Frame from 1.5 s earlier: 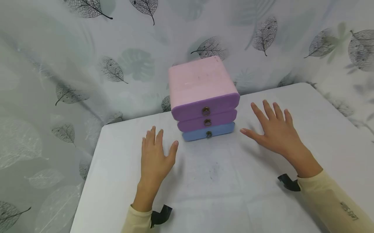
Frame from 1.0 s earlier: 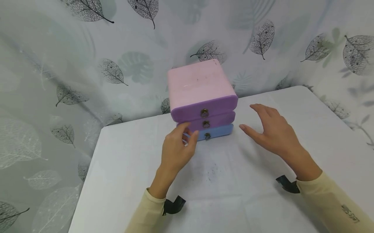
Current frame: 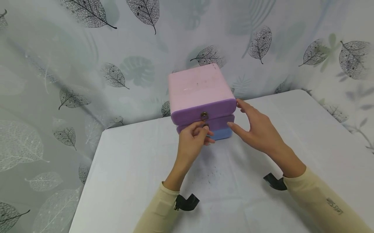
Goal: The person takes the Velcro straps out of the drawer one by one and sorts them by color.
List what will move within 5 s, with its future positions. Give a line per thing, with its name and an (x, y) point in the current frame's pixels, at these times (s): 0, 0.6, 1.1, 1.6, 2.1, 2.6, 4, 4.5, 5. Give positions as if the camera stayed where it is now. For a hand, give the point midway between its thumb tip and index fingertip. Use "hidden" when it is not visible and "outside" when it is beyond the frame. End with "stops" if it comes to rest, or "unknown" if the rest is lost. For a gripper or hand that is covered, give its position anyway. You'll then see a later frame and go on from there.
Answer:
purple drawer with brass pull: (204, 111) (204, 111) (205, 113) (205, 117) (206, 117) (207, 118) (203, 128) (206, 128) (208, 133)
left hand: (209, 124) (211, 121) (212, 121) (213, 124) (213, 125) (213, 127) (214, 136) (214, 137) (216, 143)
right hand: (234, 112) (233, 113) (235, 113) (235, 111) (233, 105) (228, 104) (205, 112) (198, 114) (196, 121)

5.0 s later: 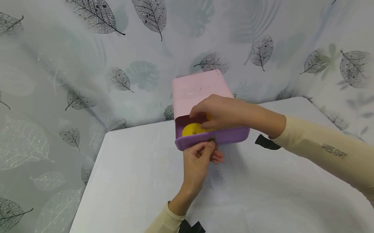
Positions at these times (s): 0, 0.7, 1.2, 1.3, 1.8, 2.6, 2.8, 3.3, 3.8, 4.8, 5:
purple drawer with brass pull: (210, 136) (210, 140) (210, 140) (210, 140) (210, 140) (211, 140) (212, 140) (212, 140) (211, 140) (208, 133) (202, 133)
yellow Velcro strap roll: (194, 131) (194, 131) (193, 135) (194, 135) (193, 134) (189, 132) (189, 132) (188, 127) (191, 123) (209, 118) (214, 121)
left hand: (218, 146) (219, 152) (219, 152) (220, 152) (219, 152) (220, 153) (220, 153) (220, 152) (219, 151) (216, 139) (216, 136)
right hand: (199, 124) (196, 135) (195, 136) (195, 137) (195, 135) (191, 135) (191, 134) (191, 130) (194, 125) (214, 120) (217, 124)

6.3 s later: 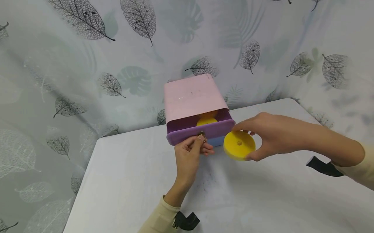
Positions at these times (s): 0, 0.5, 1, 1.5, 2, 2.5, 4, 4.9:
purple drawer with brass pull: (200, 130) (201, 131) (202, 133) (202, 135) (203, 136) (203, 137) (203, 140) (203, 140)
yellow Velcro strap roll: (239, 145) (245, 155) (246, 163) (246, 171) stops
yellow Velcro strap roll: (207, 122) (207, 122) (207, 122) (207, 122) (207, 122) (207, 122) (207, 122) (208, 134)
left hand: (207, 138) (208, 140) (209, 142) (209, 145) (210, 147) (211, 148) (211, 152) (211, 152)
right hand: (241, 148) (245, 158) (247, 164) (247, 171) (247, 173) (250, 139) (213, 131) (211, 135)

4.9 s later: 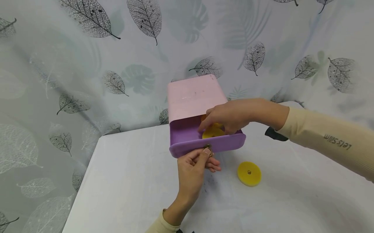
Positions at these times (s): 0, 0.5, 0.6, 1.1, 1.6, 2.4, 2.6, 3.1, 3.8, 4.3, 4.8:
yellow Velcro strap roll: (213, 133) (212, 134) (211, 134) (208, 131) (207, 129) (208, 125) (210, 124) (217, 118) (232, 115) (238, 114) (252, 116)
right hand: (214, 135) (214, 135) (212, 135) (209, 134) (209, 131) (210, 126) (212, 124) (219, 119) (235, 116) (239, 115) (252, 118)

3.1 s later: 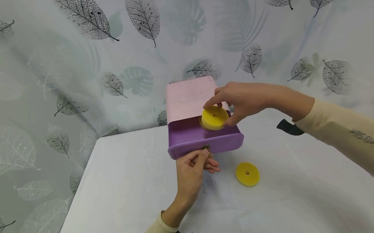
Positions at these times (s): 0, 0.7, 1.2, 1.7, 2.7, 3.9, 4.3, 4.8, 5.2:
yellow Velcro strap roll: (214, 118) (229, 115) (235, 114) (249, 116) (265, 133) (274, 159) (272, 167) (271, 170) (272, 170)
right hand: (217, 119) (232, 116) (236, 116) (250, 119) (265, 135) (273, 161) (272, 168) (270, 172) (269, 170)

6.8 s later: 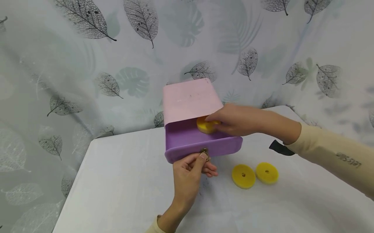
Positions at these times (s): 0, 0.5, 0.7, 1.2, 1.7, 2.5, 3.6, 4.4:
yellow Velcro strap roll: (208, 124) (207, 124) (206, 128) (206, 131) (205, 132) (208, 126) (218, 117) (235, 113)
right hand: (214, 129) (211, 132) (208, 132) (206, 135) (207, 134) (209, 128) (219, 119) (236, 116)

